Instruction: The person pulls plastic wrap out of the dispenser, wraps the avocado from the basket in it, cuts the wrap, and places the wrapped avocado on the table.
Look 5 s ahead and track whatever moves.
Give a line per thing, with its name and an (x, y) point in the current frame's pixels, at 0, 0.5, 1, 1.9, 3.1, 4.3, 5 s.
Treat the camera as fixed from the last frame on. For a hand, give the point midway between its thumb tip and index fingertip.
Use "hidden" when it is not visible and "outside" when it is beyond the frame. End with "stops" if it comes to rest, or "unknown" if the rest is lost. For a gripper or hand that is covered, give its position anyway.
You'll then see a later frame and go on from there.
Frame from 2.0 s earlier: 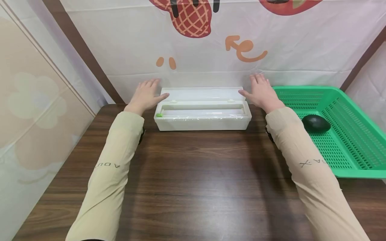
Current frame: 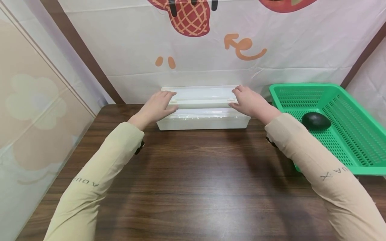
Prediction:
left hand: (169, 101) (171, 107) (169, 113) (166, 118) (163, 120) (164, 117) (163, 114)
right hand: (224, 98) (223, 104) (223, 108) (226, 116) (228, 117) (227, 115) (228, 110)

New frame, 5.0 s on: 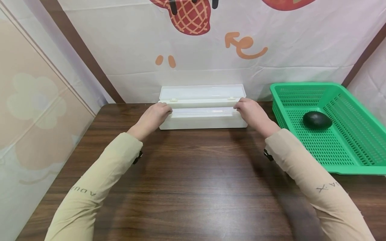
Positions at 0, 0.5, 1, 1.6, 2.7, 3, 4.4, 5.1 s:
clear plastic wrap sheet: (203, 111) (203, 110) (203, 109) (204, 108) (203, 106) (203, 106) (203, 103) (203, 103)
left hand: (163, 113) (162, 109) (161, 106) (161, 105) (160, 100) (159, 100) (158, 98) (157, 96)
right hand: (229, 109) (228, 106) (230, 104) (229, 103) (231, 99) (231, 98) (232, 93) (233, 91)

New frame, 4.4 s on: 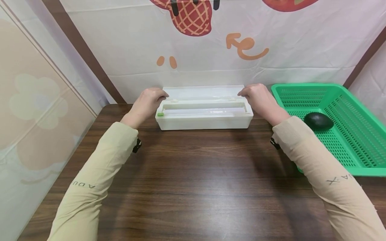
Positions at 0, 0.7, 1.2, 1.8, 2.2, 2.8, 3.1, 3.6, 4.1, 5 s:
left hand: (159, 98) (158, 96) (158, 95) (157, 93) (157, 92) (156, 90) (156, 90) (155, 89) (155, 87) (154, 84)
right hand: (233, 94) (234, 92) (235, 91) (236, 90) (236, 89) (237, 88) (237, 87) (238, 86) (238, 84) (238, 82)

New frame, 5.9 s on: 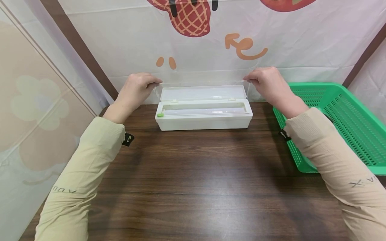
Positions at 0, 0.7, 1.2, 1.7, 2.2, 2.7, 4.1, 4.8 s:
left hand: (152, 83) (151, 82) (151, 81) (150, 79) (149, 78) (148, 76) (146, 73) (145, 72)
right hand: (238, 80) (240, 77) (240, 76) (241, 75) (242, 74) (242, 71) (245, 68) (245, 67)

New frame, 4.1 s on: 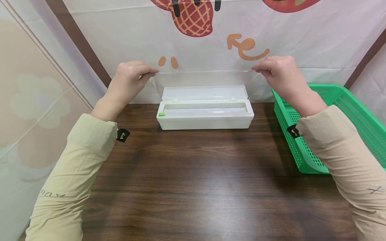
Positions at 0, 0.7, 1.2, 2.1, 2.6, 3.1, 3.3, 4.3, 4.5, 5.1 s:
clear plastic wrap sheet: (205, 90) (205, 90) (204, 89) (205, 87) (205, 86) (205, 86) (205, 84) (205, 83) stops
left hand: (149, 73) (148, 71) (146, 70) (145, 67) (144, 65) (143, 63) (143, 61) (140, 57) (139, 56) (138, 53)
right hand: (247, 69) (247, 67) (247, 66) (251, 63) (251, 61) (253, 58) (254, 57) (258, 53) (259, 52) (262, 49)

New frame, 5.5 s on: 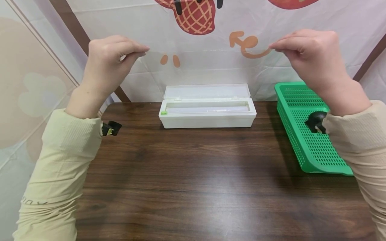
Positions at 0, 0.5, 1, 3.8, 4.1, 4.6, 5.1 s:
clear plastic wrap sheet: (208, 79) (208, 77) (208, 77) (209, 94) (209, 101) (208, 113) (209, 124)
left hand: (139, 50) (137, 47) (134, 44) (130, 69) (134, 78) (139, 94) (145, 117)
right hand: (267, 45) (271, 41) (274, 38) (280, 67) (271, 74) (264, 93) (259, 112)

